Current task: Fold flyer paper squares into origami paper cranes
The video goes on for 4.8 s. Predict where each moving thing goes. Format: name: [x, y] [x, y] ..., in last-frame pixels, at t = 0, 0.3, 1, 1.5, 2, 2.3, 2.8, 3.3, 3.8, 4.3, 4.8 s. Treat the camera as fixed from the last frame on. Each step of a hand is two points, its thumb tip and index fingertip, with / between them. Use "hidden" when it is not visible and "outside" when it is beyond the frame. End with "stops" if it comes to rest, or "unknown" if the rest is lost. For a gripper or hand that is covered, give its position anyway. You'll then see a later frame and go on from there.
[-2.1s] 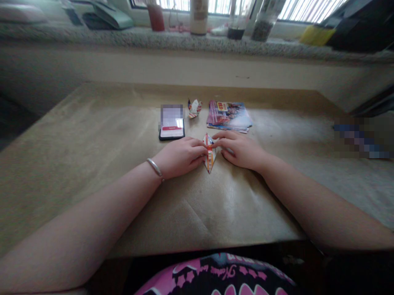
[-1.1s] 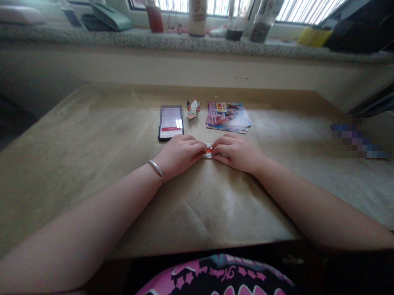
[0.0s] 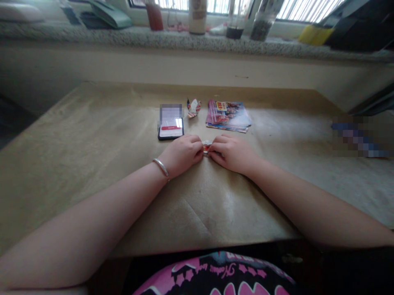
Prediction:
left hand: [202, 151]/[199, 154] [203, 154]/[200, 155] [203, 155]/[205, 154] [204, 154]/[205, 154] [202, 154]/[203, 153] [201, 154]/[202, 154] [202, 154]/[204, 153] [204, 154]/[204, 153] [200, 155]/[201, 154] [195, 154]/[198, 155] [193, 155]/[194, 157]
right hand: [209, 153]/[210, 154] [210, 150]/[210, 151] [213, 150]/[213, 151] [214, 152]/[213, 152] [214, 151]/[214, 153] [214, 151]/[215, 153] [213, 151]/[211, 153] [215, 152]/[211, 154] [220, 152]/[216, 154] [224, 152]/[220, 155] [228, 153]/[221, 155]

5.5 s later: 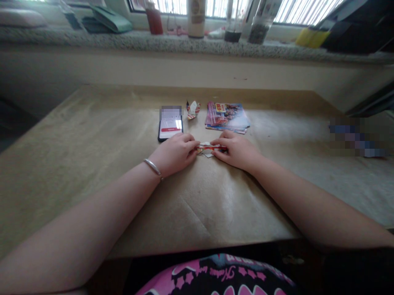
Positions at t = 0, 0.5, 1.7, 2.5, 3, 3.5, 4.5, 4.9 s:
left hand: [197, 151]/[199, 147] [202, 158]/[203, 146] [201, 152]/[200, 154] [200, 151]/[205, 152] [198, 153]/[201, 155] stops
right hand: [213, 152]/[211, 146] [214, 158]/[213, 150] [211, 157]/[212, 153] [211, 151]/[210, 153] [210, 156]/[208, 157] [210, 154]/[208, 156] [208, 152]/[207, 154] [210, 151]/[210, 153]

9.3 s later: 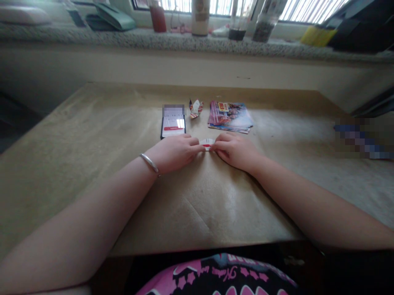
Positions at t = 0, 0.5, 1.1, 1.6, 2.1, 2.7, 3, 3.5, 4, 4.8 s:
left hand: [194, 153]/[200, 152] [196, 153]/[201, 152] [194, 152]/[202, 153] [193, 153]/[202, 153] [201, 155]/[206, 151] [200, 155]/[203, 152] [200, 154]/[202, 151] [201, 155]/[210, 146] [205, 155]/[206, 151] [201, 152]/[209, 149]
right hand: [216, 149]/[211, 151] [221, 150]/[214, 152] [226, 150]/[220, 152] [229, 148]/[223, 152] [225, 151]/[220, 153] [225, 146]/[222, 147] [222, 146]/[217, 147] [223, 147]/[215, 143] [219, 149]/[212, 149] [214, 153]/[208, 152]

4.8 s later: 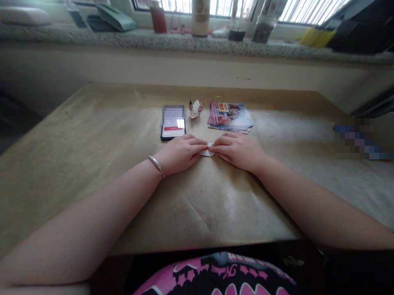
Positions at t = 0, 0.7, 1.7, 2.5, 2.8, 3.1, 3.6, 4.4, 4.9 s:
left hand: [202, 152]/[209, 149] [205, 153]/[199, 154] [205, 150]/[197, 152] [204, 152]/[204, 152] [203, 152]/[204, 151] [203, 154]/[209, 151] stops

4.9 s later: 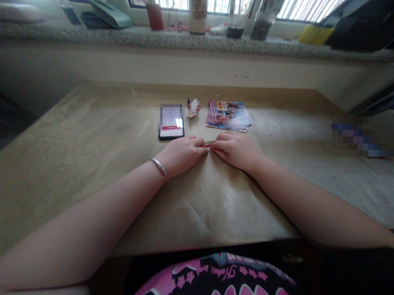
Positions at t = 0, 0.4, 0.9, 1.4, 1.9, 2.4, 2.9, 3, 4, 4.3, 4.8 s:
right hand: [213, 149]/[212, 151] [215, 150]/[212, 152] [216, 150]/[214, 152] [222, 150]/[219, 153] [226, 150]/[221, 153] [216, 148]/[215, 148] [214, 148]/[218, 152] [214, 148]/[217, 151] [213, 147]/[218, 150] [212, 147]/[217, 149] [216, 149]/[217, 150]

